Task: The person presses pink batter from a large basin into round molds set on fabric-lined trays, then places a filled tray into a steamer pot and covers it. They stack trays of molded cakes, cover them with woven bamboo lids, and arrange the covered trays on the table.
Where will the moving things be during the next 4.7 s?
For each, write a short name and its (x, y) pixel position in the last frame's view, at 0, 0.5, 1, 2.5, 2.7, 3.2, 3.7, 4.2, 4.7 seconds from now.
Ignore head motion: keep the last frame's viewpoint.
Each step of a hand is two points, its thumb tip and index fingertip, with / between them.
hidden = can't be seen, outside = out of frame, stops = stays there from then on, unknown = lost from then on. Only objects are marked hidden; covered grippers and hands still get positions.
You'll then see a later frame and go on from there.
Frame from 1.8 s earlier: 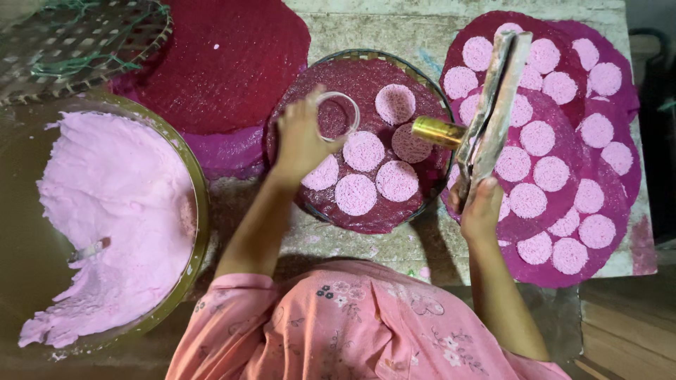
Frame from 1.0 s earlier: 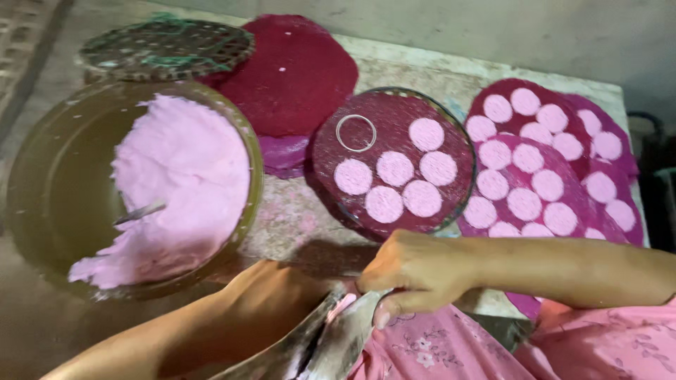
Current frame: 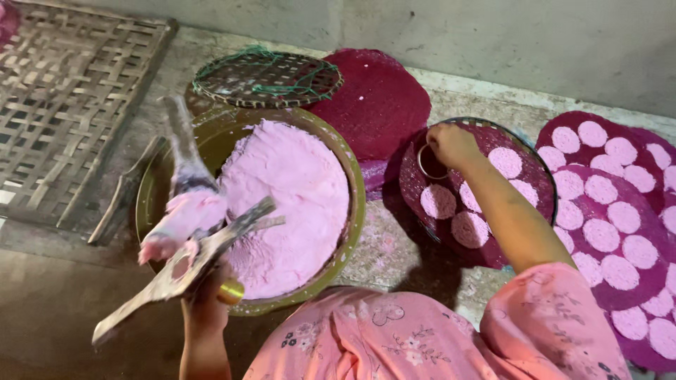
wooden dough press with brass nozzle: (188, 248) (173, 255) (166, 255) (141, 224) (114, 229) (232, 216) (187, 192) (193, 178) (244, 215)
white ring mold: (434, 161) (367, 126) (447, 161) (429, 166) stops
flat dough spatula: (264, 224) (264, 224) (264, 224) (254, 249) (264, 230) (248, 225) (230, 219) (257, 214) (245, 215)
left hand: (222, 268)/(213, 250) (211, 281)/(199, 264) (209, 278)/(202, 270) (186, 227)/(176, 222) (147, 218)/(108, 210) (259, 220)/(240, 196) (214, 199)/(184, 181) (213, 193)/(183, 167) (263, 211)/(254, 208)
right hand: (432, 141)/(431, 139) (374, 143)/(369, 137) (451, 176)/(448, 172) (282, 245)/(271, 238) (313, 219)/(294, 214) (276, 214)/(270, 210) (289, 227)/(260, 204) (297, 219)/(274, 203) (287, 215)/(279, 208)

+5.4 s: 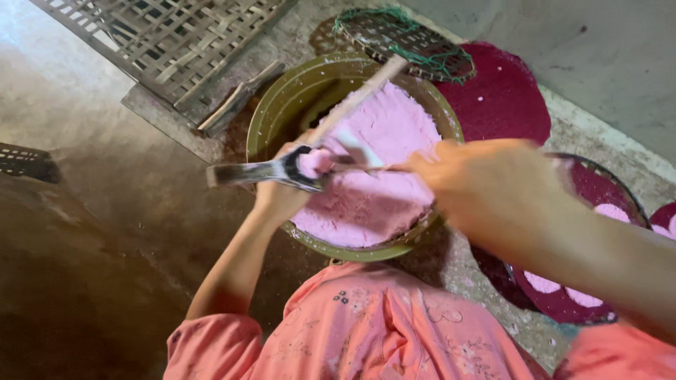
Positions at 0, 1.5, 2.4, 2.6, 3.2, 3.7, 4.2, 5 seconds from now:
wooden dough press with brass nozzle: (308, 160) (230, 101) (458, 274) (501, 268) (670, 292) (597, 254) (574, 263) (556, 239)
flat dough spatula: (364, 167) (325, 178) (323, 211) stops
round tray with maroon mesh liner and cakes: (581, 227) (581, 227) (581, 227) (581, 227) (504, 218) (525, 220) (553, 224) (553, 224)
left hand: (326, 169)/(317, 143) (256, 120)/(241, 101) (451, 287)/(461, 270) (496, 293)/(515, 286) (458, 165)/(465, 151) (470, 235)/(448, 195) (534, 191)/(557, 179) (505, 162)/(516, 169)
right hand: (434, 177)/(413, 165) (364, 196)/(340, 173) (499, 312)/(525, 296) (536, 322)/(545, 259) (596, 344)/(588, 299) (598, 326)/(559, 279) (628, 304)/(571, 309) (592, 269)/(576, 301)

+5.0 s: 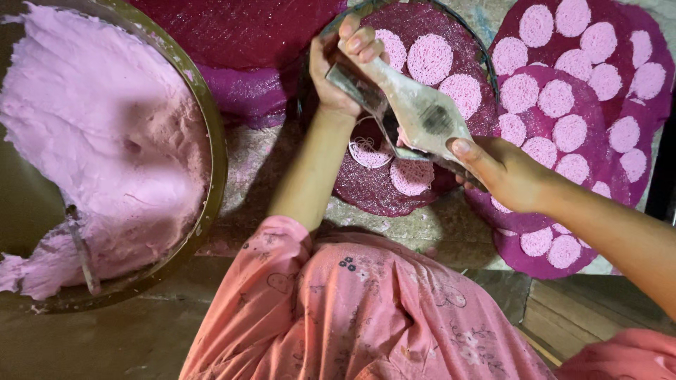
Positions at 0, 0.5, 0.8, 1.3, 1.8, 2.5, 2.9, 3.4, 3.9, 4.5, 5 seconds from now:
wooden dough press with brass nozzle: (417, 118) (385, 121) (402, 108) (396, 110) (523, 135) (516, 130) (389, 98) (355, 78) (346, 58) (359, 54) (371, 40)
white ring mold: (371, 144) (371, 144) (371, 144) (371, 144) (371, 138) (345, 90) (344, 97) stops
left hand: (329, 34)/(343, 39) (298, 30)/(315, 39) (315, 17)/(333, 25) (295, 6)/(339, 13) (369, 167)/(367, 98) (355, 114)/(323, 43) outside/(324, 8) (235, 11)/(270, 36) outside/(258, 6) outside (288, 20)/(317, 42)
right hand: (458, 143)/(457, 175) (429, 146)/(424, 175) (443, 132)/(439, 159) (439, 151)/(416, 140) (526, 201)/(482, 162) (519, 197)/(477, 163) (440, 107)/(429, 148) (395, 87)/(417, 120) (381, 75)/(394, 89) (399, 62)/(406, 82) (414, 55)/(415, 87)

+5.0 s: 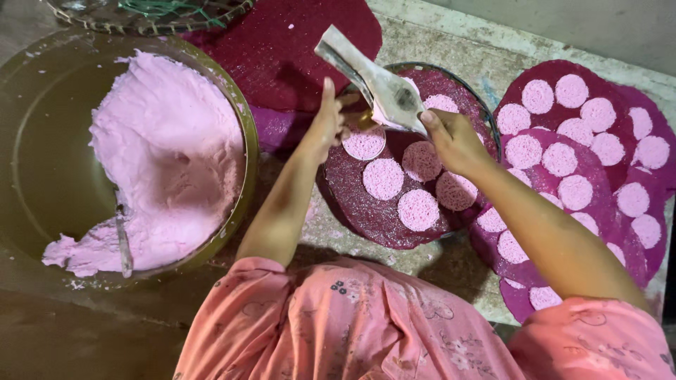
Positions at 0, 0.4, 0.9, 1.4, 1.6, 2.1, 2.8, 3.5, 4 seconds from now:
wooden dough press with brass nozzle: (389, 97) (427, 84) (491, 127) (490, 138) (489, 139) (486, 131) (285, 50) (302, 61) (302, 61)
white ring mold: (363, 138) (364, 136) (362, 136) (361, 138) (361, 139) (338, 129) (284, 231) (287, 228) (290, 226)
left hand: (324, 80)/(346, 99) (340, 149)/(351, 123) (356, 163)/(353, 100) (358, 162)/(351, 102) (359, 162)/(352, 103) (346, 153)/(310, 102) (292, 246)/(271, 205) (335, 178)/(332, 147) (381, 250)/(387, 230)
right hand: (425, 112)/(427, 139) (454, 117)/(434, 139) (503, 172)/(462, 178) (498, 185)/(457, 184) (497, 186)/(457, 189) (488, 178)/(455, 181) (269, 83)/(283, 58) (485, 190)/(495, 177) (452, 259)/(454, 250)

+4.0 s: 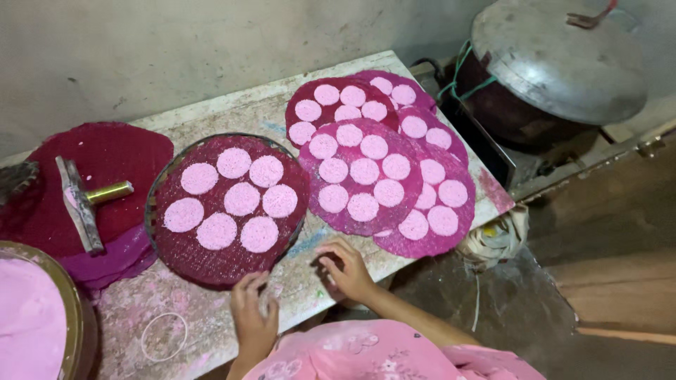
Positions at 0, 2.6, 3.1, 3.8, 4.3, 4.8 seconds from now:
large metal pot lid: (560, 58) (648, 23) (612, 67) (661, 62) stops
stack of steamer trays with green string handles: hidden (559, 65) (559, 65) (559, 65) (559, 65) (600, 52)
bright pink mesh liner with eight cakes: hidden (560, 58) (560, 58) (560, 58) (562, 57) (599, 46)
left hand: (273, 296)/(264, 277) (461, 211)/(434, 229) (475, 186)/(450, 191) (425, 124)/(428, 124) (398, 54)/(402, 55) outside/(484, 10)
right hand: (325, 259)/(321, 251) outside (630, 35)/(626, 45) (675, 115)/(656, 122) (606, 155)/(601, 152) outside

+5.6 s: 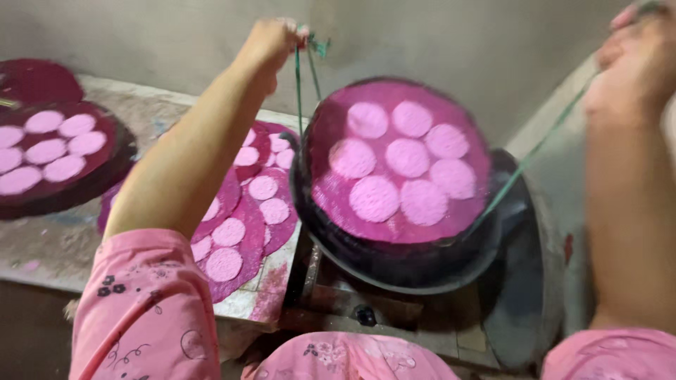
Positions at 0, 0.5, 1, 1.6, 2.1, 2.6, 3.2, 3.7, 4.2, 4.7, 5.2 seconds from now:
stack of steamer trays with green string handles: (395, 169) (282, 94) outside outside outside outside outside outside stops
bright pink mesh liner with eight cakes: (399, 160) (294, 77) outside outside outside outside outside outside outside outside outside
right hand: (621, 39)/(625, 24) (318, 2)/outside outside outside outside outside outside outside outside outside outside

